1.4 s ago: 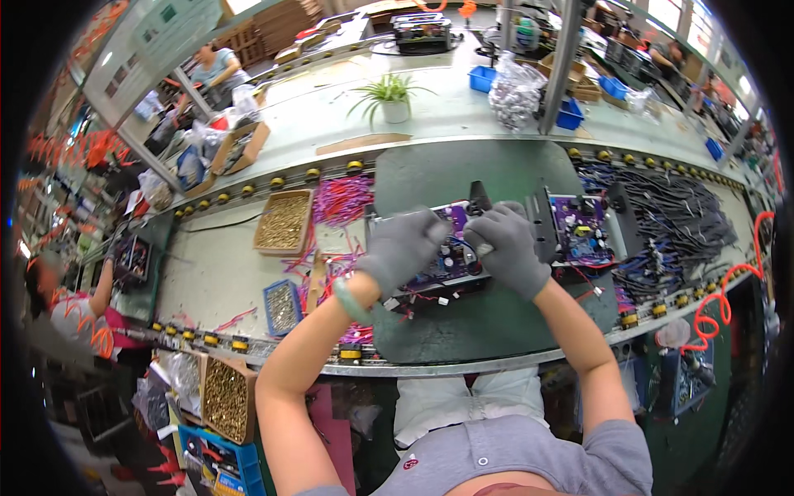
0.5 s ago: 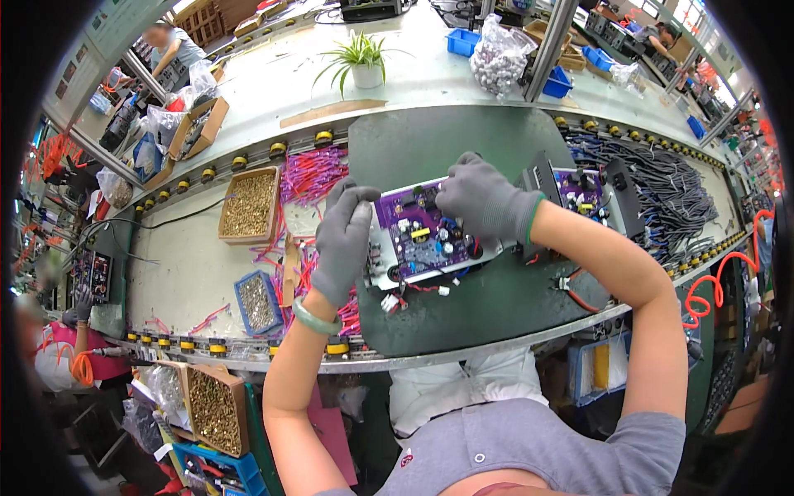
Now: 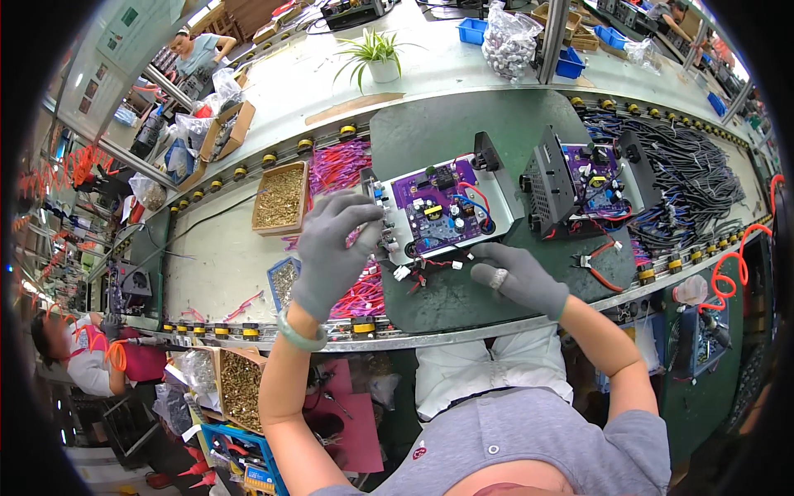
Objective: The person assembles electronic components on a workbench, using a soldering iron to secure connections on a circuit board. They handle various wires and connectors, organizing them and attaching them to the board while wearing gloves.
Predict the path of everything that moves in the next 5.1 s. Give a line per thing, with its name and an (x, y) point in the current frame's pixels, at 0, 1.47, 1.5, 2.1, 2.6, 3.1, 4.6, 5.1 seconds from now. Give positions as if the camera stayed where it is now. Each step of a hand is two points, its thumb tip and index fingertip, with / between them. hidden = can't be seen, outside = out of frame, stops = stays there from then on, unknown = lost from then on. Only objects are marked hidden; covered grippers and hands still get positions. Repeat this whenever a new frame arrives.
small white connector: hidden (380, 178) (382, 181) (377, 224) (392, 224) (385, 220) (353, 198) (356, 199)
left hand: (376, 227)/(376, 209) (398, 177)/(401, 175) (397, 180)/(399, 174) (392, 215)/(389, 203) (413, 213)/(400, 216) (402, 211)/(395, 223) (366, 186)/(382, 197) (368, 184)/(384, 196)
right hand: (474, 271)/(475, 263) (400, 217)/(399, 198) (399, 216)/(398, 199) (406, 237)/(406, 230) (411, 247)/(409, 242) (408, 251)/(407, 226) (420, 258)/(416, 251) (416, 259)/(414, 252)

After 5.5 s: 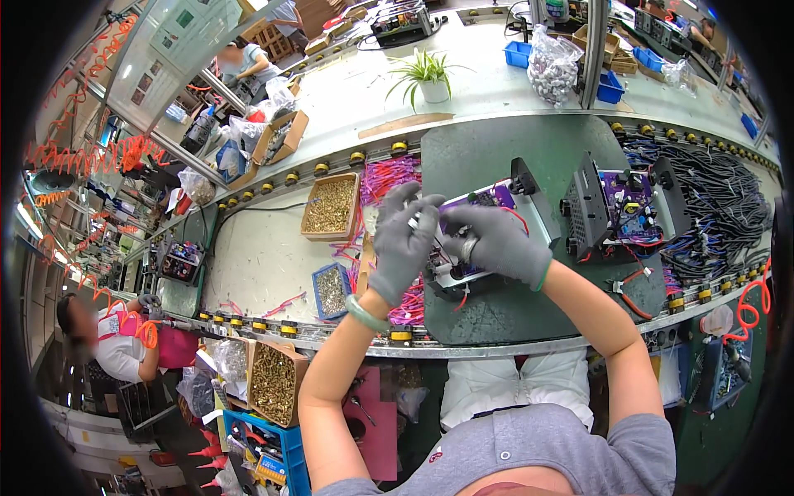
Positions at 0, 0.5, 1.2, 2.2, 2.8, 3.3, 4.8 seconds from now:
open metal chassis with purple circuit board: (486, 231) (488, 226) (480, 233) (474, 239) (473, 240) (475, 236) (479, 239)
left hand: (430, 209)/(434, 200) (439, 231)/(436, 219) (431, 243)/(427, 218) (418, 251)/(423, 228) (418, 252)/(424, 229) (427, 244)/(412, 217) (381, 233)/(383, 215)
right hand: (444, 238)/(445, 226) (442, 241)/(430, 232) (445, 219)/(442, 213) (451, 231)/(450, 229) (454, 239)/(452, 236) (452, 236)/(450, 231) (474, 217)/(462, 201)

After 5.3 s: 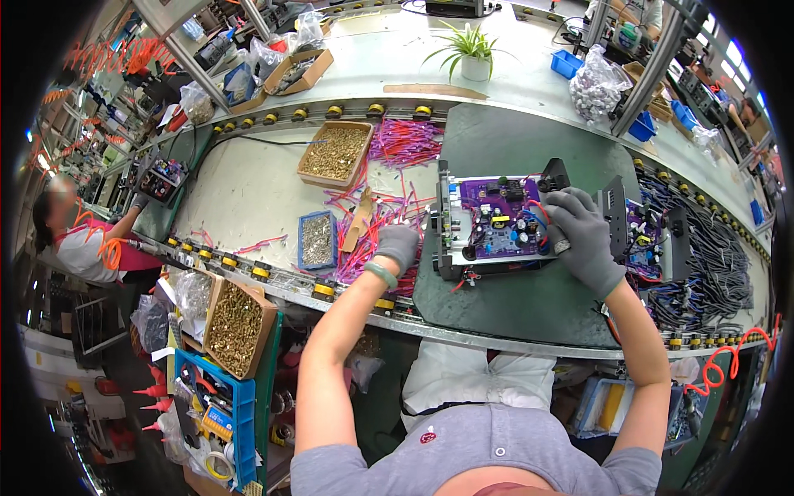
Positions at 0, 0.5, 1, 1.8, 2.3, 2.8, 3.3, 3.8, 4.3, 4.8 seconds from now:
left hand: (406, 246)/(410, 241) (429, 154)/(431, 152) (470, 201)/(469, 194) (466, 212)/(445, 183) (457, 174)/(463, 166) (439, 201)/(433, 186) (444, 200)/(430, 190) (368, 258)/(375, 257) (396, 197)/(393, 186) (390, 180)/(388, 182)
right hand: (551, 226)/(549, 211) (548, 225)/(546, 213) (537, 226)/(539, 214) (537, 227)/(537, 216) (498, 193)/(497, 186) (465, 196)/(462, 192) (463, 198)/(462, 194) (501, 239)/(488, 217) (545, 211)/(542, 192) (541, 213)/(542, 206)

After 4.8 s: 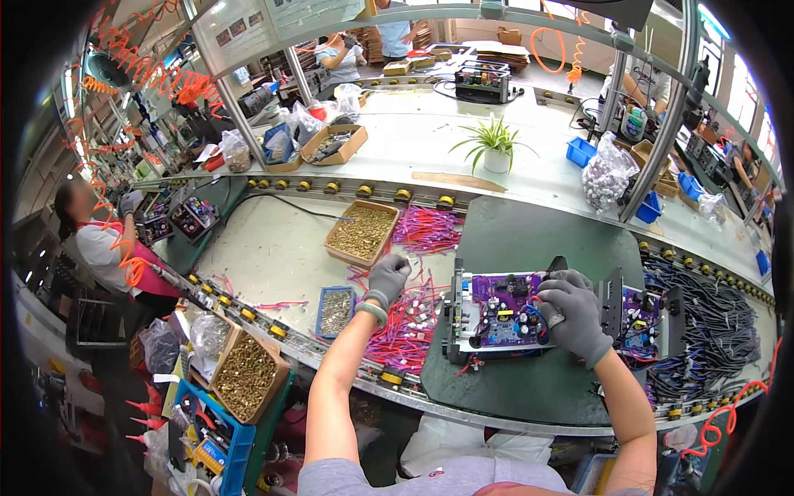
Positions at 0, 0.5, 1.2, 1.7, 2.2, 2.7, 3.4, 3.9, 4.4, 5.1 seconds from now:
red wire with pink terminal sleeves: hidden hidden hidden (383, 272) (548, 296) (560, 314) (510, 281) (516, 287) (513, 289) (513, 294)
brown cardboard strip: (382, 294) (392, 284) (391, 295) (402, 296) stops
left hand: (407, 264)/(405, 266) (396, 293)/(385, 287) (392, 320)/(381, 316) (390, 277)/(391, 272) (521, 314)/(520, 301) (539, 326)/(535, 323) (511, 283)/(505, 284) (513, 294)/(514, 295) (510, 297)/(508, 291) (511, 304)/(500, 299)
right hand: (541, 303)/(542, 297) (538, 302)/(538, 293) (544, 301)/(545, 295) (528, 295)/(530, 272) (540, 302)/(531, 298) (545, 325)/(548, 313) (530, 302)/(534, 297) (530, 306)/(533, 301) (532, 311)/(532, 303) (530, 313)/(526, 304)

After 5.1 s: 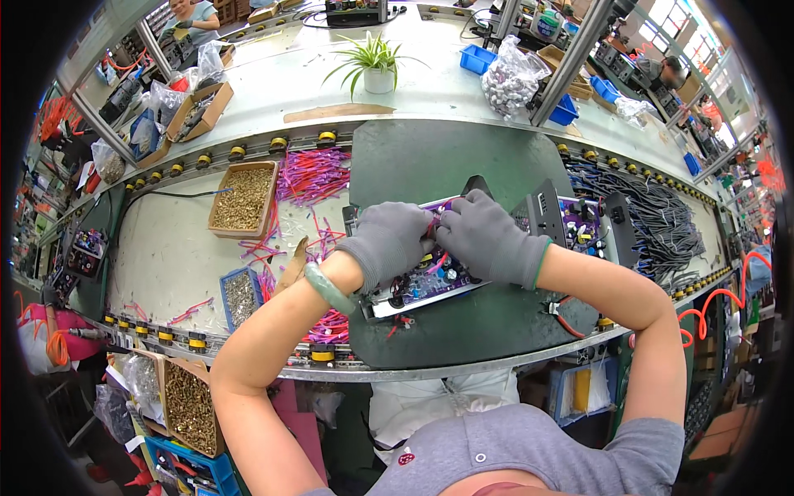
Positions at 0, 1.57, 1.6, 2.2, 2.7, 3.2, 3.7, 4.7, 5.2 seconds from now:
open metal chassis with purple circuit board: (416, 263) (432, 261) (432, 261) (432, 261) (432, 261) (429, 256) (426, 254) (407, 252) (400, 249)
red wire with pink terminal sleeves: (433, 229) (399, 216) (396, 216) (425, 213) (465, 208) (450, 194) (460, 195) (430, 207) (423, 200)
left hand: (433, 242)/(419, 238) (430, 233)/(420, 227) (430, 233)/(420, 228) (431, 240)/(434, 226) (486, 224)/(479, 218) (451, 209)/(441, 209) (459, 208)/(453, 209) (445, 210)/(439, 209) (444, 206)/(435, 204)
right hand: (458, 247)/(451, 238) (447, 223)/(453, 220) (446, 222)/(452, 220) (452, 226)/(452, 219) (501, 222)/(503, 214) (486, 205)/(487, 171) (488, 209)/(480, 185) (478, 211)/(476, 184) (475, 208)/(474, 184)

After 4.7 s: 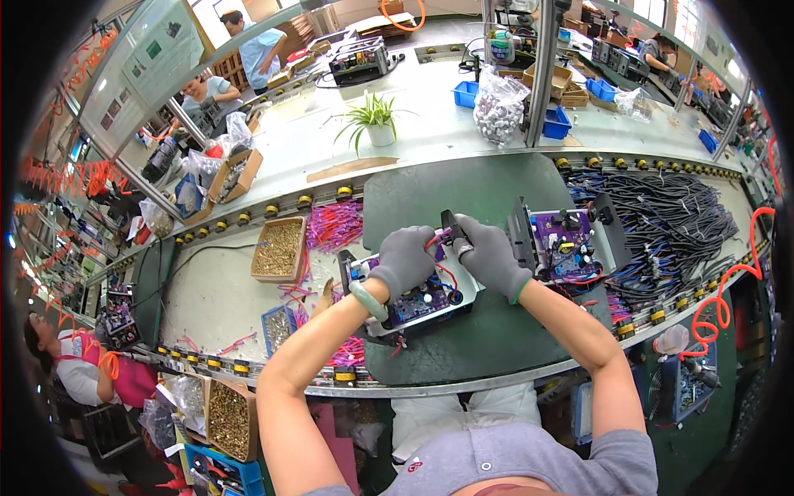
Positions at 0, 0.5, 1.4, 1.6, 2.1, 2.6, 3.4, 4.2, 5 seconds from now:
open metal chassis with purple circuit board: (409, 283) (405, 281) (399, 285) (399, 284) (395, 288) (385, 285) (315, 290) stops
open metal chassis with purple circuit board: (567, 243) (567, 243) (567, 243) (567, 243) (567, 243) (567, 243) (505, 258) (483, 261) (484, 263)
red wire with pink terminal sleeves: (433, 242) (427, 236) (418, 252) (423, 249) (420, 252) (387, 258) (331, 268) stops
green work pallet: (474, 267) (474, 267) (474, 267) (474, 267) (474, 267) (474, 267) (453, 267) (426, 269) (429, 269)
left hand: (432, 242)/(428, 243) (430, 239)/(425, 239) (421, 242)/(416, 241) (429, 240)/(422, 239) (426, 242)/(422, 240) (435, 242)/(430, 229) (458, 303)/(435, 257) (438, 307)/(415, 260) (439, 311)/(411, 271)
right hand: (459, 239)/(456, 215) (456, 237)/(453, 215) (460, 253)/(457, 214) (461, 253)/(457, 216) (461, 253)/(456, 217) (454, 254)/(455, 227) (541, 245)/(550, 223) (493, 217)/(483, 212) (513, 221)/(509, 216)

